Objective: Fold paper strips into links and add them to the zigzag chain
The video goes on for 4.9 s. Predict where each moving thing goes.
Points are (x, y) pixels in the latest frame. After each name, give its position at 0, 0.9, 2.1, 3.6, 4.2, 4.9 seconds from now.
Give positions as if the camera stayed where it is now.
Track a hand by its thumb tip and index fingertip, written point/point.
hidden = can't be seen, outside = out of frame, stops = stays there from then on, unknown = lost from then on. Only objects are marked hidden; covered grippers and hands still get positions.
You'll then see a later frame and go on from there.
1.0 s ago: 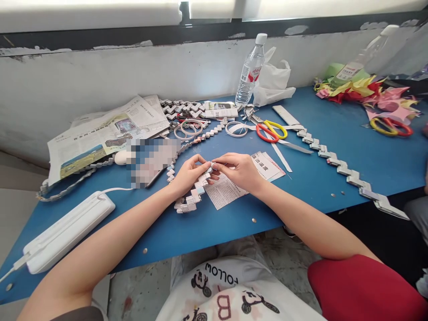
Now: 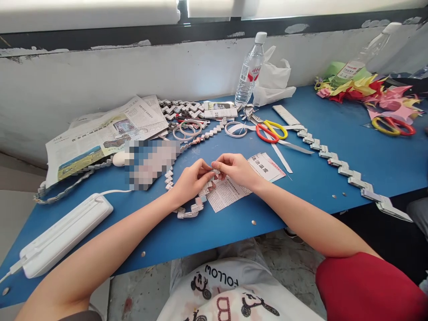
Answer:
short zigzag paper chain: (185, 213) (184, 215) (185, 211) (215, 156) (212, 150) (207, 151)
newsprint paper strip with pink back: (238, 187) (238, 187) (238, 187) (238, 187) (238, 187) (257, 195)
left hand: (217, 175)/(209, 176) (213, 169)/(210, 172) (211, 171)/(215, 164) (202, 166)/(205, 155) (191, 160)/(200, 154) (213, 191)/(203, 187)
right hand: (209, 165)/(216, 170) (207, 180)/(211, 174) (211, 176)/(222, 173) (244, 135)/(248, 131) (240, 143)/(238, 142) (247, 169)/(245, 164)

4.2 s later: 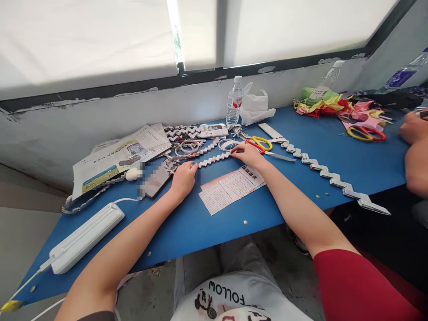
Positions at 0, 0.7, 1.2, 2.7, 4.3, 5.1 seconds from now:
newsprint paper strip with pink back: (232, 187) (234, 190) (211, 168) (203, 184) stops
left hand: (191, 172)/(198, 167) (210, 197)/(202, 194) (194, 178)/(191, 174) (197, 186)/(195, 183) (178, 194)/(187, 194) (201, 200)/(199, 184)
right hand: (232, 156)/(230, 155) (239, 177)/(238, 173) (224, 164)/(222, 168) (212, 178)/(213, 175) unknown

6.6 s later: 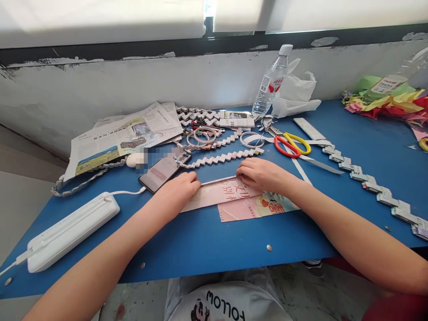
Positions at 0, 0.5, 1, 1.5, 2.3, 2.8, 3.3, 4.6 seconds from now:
left hand: (184, 191)/(197, 190) (182, 196)/(190, 195) (192, 194)/(198, 186) (200, 185)/(202, 186) (180, 197)/(189, 199) (186, 203)/(192, 190) (198, 192)/(206, 191) (192, 198)/(199, 204)

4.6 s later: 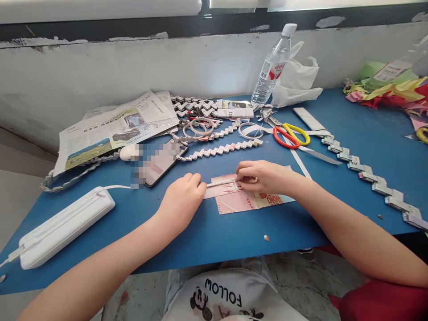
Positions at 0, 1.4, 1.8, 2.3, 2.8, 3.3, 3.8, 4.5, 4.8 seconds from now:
newsprint paper strip with pink back: (218, 188) (218, 190) (218, 192) (219, 193) (218, 195) (216, 194) (213, 196) (225, 192) (223, 183)
left hand: (189, 192)/(196, 198) (193, 191)/(195, 197) (195, 195)/(196, 202) (198, 194)/(201, 196) (200, 212)/(204, 212) (224, 224)/(218, 195) (192, 229)/(179, 202) (214, 197)/(212, 198) (221, 186)/(219, 191)
right hand: (240, 182)/(243, 187) (241, 184)/(242, 188) (245, 189)/(246, 195) (241, 187)/(243, 192) (248, 199)/(239, 195) (230, 219)/(216, 196) (254, 206)/(244, 185) (240, 192)/(241, 195) (228, 182)/(227, 186)

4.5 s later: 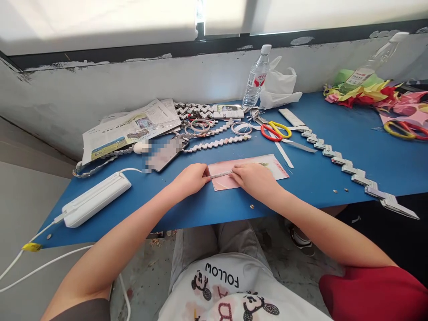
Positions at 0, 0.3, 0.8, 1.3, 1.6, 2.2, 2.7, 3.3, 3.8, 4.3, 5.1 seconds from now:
newsprint paper strip with pink back: (219, 175) (217, 167) (218, 159) (224, 158) (203, 161) (211, 169) (226, 155) (228, 170) (232, 167) (230, 164) (222, 141)
left hand: (210, 179)/(208, 180) (215, 168)/(214, 174) (215, 161)/(216, 169) (224, 157)/(221, 163) (214, 143)/(216, 147) (223, 162)/(226, 163) (227, 156)/(221, 167) (230, 171)/(223, 182) (235, 174)/(227, 186) (233, 165)/(226, 178) (228, 145)/(229, 149)
right hand: (231, 174)/(233, 178) (222, 166)/(221, 171) (221, 162)/(220, 168) (228, 157)/(226, 165) (232, 146)/(229, 151) (224, 154)/(228, 158) (235, 156)/(226, 153) (230, 176)/(234, 177) (230, 180)/(236, 182) (230, 168)/(233, 173) (230, 145)/(234, 159)

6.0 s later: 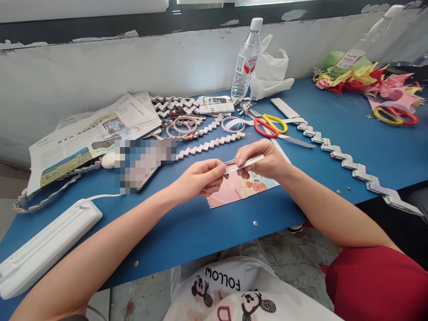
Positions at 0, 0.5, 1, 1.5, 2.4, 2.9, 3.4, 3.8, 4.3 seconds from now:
newsprint paper strip with pink back: (237, 166) (230, 173) (228, 163) (233, 163) (230, 164) (233, 164) (227, 162) stops
left hand: (232, 167)/(221, 179) (232, 174)/(224, 181) (221, 168)/(221, 170) (222, 171)/(226, 167) (223, 173)/(229, 168) (222, 173)/(229, 168) (222, 164)/(224, 163) (228, 163)/(232, 166) (228, 161)/(231, 165)
right hand: (244, 171)/(239, 167) (236, 180)/(239, 179) (230, 167)/(233, 168) (234, 167)/(236, 163) (233, 168)/(233, 170) (233, 168)/(237, 170) (231, 166)/(232, 169) (233, 163)/(228, 168) (223, 170)/(224, 165)

